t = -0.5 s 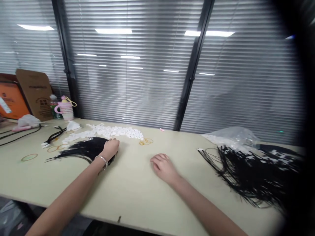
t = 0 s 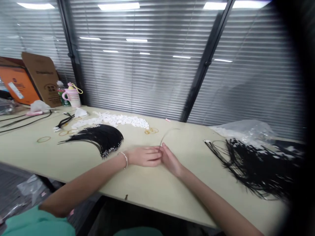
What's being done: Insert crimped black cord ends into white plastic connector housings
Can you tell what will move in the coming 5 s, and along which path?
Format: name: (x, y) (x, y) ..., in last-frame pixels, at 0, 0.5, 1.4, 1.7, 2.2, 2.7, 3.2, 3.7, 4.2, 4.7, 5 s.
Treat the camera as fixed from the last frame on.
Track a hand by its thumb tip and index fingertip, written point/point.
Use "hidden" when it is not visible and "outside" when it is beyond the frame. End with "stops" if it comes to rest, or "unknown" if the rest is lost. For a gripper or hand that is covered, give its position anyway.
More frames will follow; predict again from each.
black cord with crimped ends: (164, 136) (188, 147) (182, 152) (184, 153) (181, 153) (171, 138) (169, 142) (166, 147) (165, 153) (170, 157) (172, 154)
left hand: (153, 161)/(158, 161) (153, 155)/(161, 155) (152, 154)/(157, 147) (152, 154)/(156, 147) (151, 149)/(155, 146) (140, 148)/(139, 150) (140, 150)/(138, 152) (142, 151)/(139, 152) (142, 151)/(140, 153) (146, 143)/(149, 144) (149, 136)/(152, 136)

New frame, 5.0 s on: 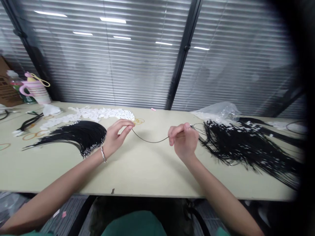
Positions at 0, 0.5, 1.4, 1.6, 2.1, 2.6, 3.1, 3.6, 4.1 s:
black cord with crimped ends: (155, 142) (154, 146) (154, 130) (152, 127) (142, 127) (136, 139) (128, 142) (120, 145) (126, 142)
white plastic connector housing: hidden hidden hidden hidden hidden hidden (129, 119) (135, 127) (137, 136)
left hand: (131, 128)/(134, 127) (136, 133)/(135, 134) (137, 134)/(133, 135) (137, 134)/(133, 136) (132, 122)/(132, 123) (126, 126)/(126, 130) (126, 129)/(127, 138) (126, 132)/(129, 138) (132, 133)/(134, 136)
right hand: (185, 124)/(172, 138) (179, 125)/(168, 140) (169, 128)/(158, 135) (167, 129)/(155, 132) (157, 123)/(149, 125) (143, 120)/(141, 123) (131, 120)/(129, 120) (135, 125)/(135, 128) (138, 136)/(137, 136)

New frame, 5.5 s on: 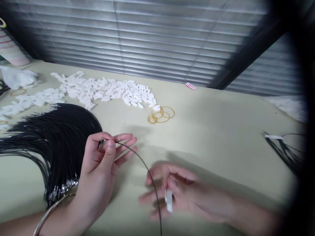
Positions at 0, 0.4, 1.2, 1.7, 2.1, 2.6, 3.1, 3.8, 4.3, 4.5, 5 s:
black cord with crimped ends: (157, 193) (152, 165) (165, 221) (152, 231) (154, 231) (153, 231) (142, 234) (122, 232) (114, 234) stops
white plastic connector housing: (169, 201) (180, 160) (171, 168) (168, 170) (167, 171) (167, 171) (163, 165) (164, 168) (161, 177) (161, 178) (160, 187)
left hand: (115, 141)/(113, 140) (130, 157)/(131, 157) (154, 189)/(162, 198) (153, 176)/(153, 170) (156, 183)/(148, 173) (157, 182)/(148, 183) (144, 164)/(153, 180) (151, 178)/(149, 201) (150, 182)/(141, 209) (150, 181)/(140, 210) (149, 184)/(138, 210)
right hand: (170, 180)/(164, 189) (174, 154)/(175, 164) (174, 162)/(174, 172) (171, 161)/(173, 170) (171, 163)/(173, 173) (170, 164)/(172, 174) (169, 169)/(169, 167) (167, 174)/(168, 172) (170, 181)/(168, 183) (171, 184)/(169, 184) (169, 193)/(165, 199)

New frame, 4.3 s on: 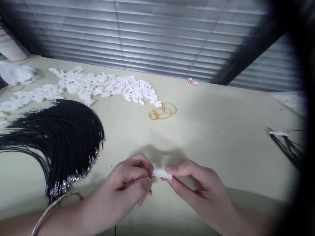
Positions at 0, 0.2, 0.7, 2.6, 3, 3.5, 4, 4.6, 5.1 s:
black cord with crimped ends: (115, 231) (116, 231) (116, 232) (154, 192) (154, 189) (159, 192) (154, 187) (156, 191) (160, 136)
white plastic connector housing: (162, 174) (162, 175) (162, 183) (164, 195) (164, 191) (162, 190) (163, 186) (171, 179) (178, 172)
left hand: (151, 178)/(142, 206) (152, 178)/(141, 206) (150, 181)/(139, 206) (157, 189)/(143, 210) (155, 186)/(144, 211) (161, 198)/(149, 222) (155, 189)/(146, 214) (119, 160)/(133, 160) unknown
right hand: (172, 178)/(170, 180) (173, 181)/(171, 181) (171, 189)/(167, 195) (173, 200)/(176, 210) (173, 192)/(176, 202) (171, 198)/(170, 198) (172, 196)/(170, 194) outside (180, 160)/(178, 178)

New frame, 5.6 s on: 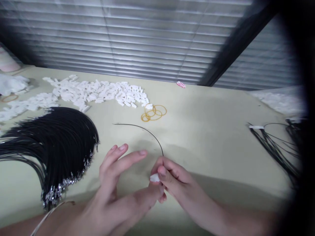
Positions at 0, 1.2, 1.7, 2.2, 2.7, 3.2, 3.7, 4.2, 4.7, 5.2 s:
black cord with crimped ends: (155, 137) (109, 158) (107, 155) (107, 153) (109, 161) (110, 162) (110, 162) (113, 162) (114, 162) (116, 163)
white plastic connector housing: (156, 178) (164, 173) (158, 163) (161, 172) (159, 190) (159, 194) (158, 188) (156, 194) (155, 195) (154, 197)
left hand: (145, 191)/(158, 192) (144, 177)/(148, 179) (145, 175)/(147, 176) (138, 172)/(143, 173) (135, 193)/(147, 198) (138, 201)/(146, 202) (136, 193)/(142, 199) (134, 192)/(142, 193) (134, 197)/(140, 199) (137, 196)/(142, 201)
right hand: (157, 166)/(156, 181) (165, 160)/(169, 179) (157, 166)/(154, 162) (163, 176)/(164, 174) (162, 191)/(167, 199) (162, 194)/(169, 201) (159, 193)/(166, 193) (158, 197)/(167, 202) (158, 197)/(169, 206) (158, 200)/(164, 206)

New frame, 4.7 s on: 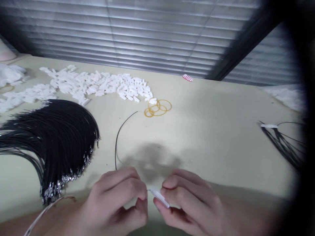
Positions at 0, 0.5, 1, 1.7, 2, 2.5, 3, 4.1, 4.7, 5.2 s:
black cord with crimped ends: (116, 161) (117, 161) (119, 161) (121, 162) (121, 162) (119, 151) (119, 155) (119, 159) stops
left hand: (137, 197)/(144, 202) (140, 197)/(145, 204) (139, 202)/(148, 205) (141, 203)/(151, 208) (141, 197)/(155, 208) (147, 191)/(153, 192) (144, 192)/(153, 196) (144, 197)/(151, 203) (143, 198)/(151, 202) (147, 196)/(153, 201)
right hand: (163, 199)/(175, 210) (162, 202)/(170, 209) (161, 206)/(165, 208) (163, 206)/(168, 211) (165, 203)/(167, 207) (163, 193)/(172, 204) (167, 199)/(172, 209) unknown

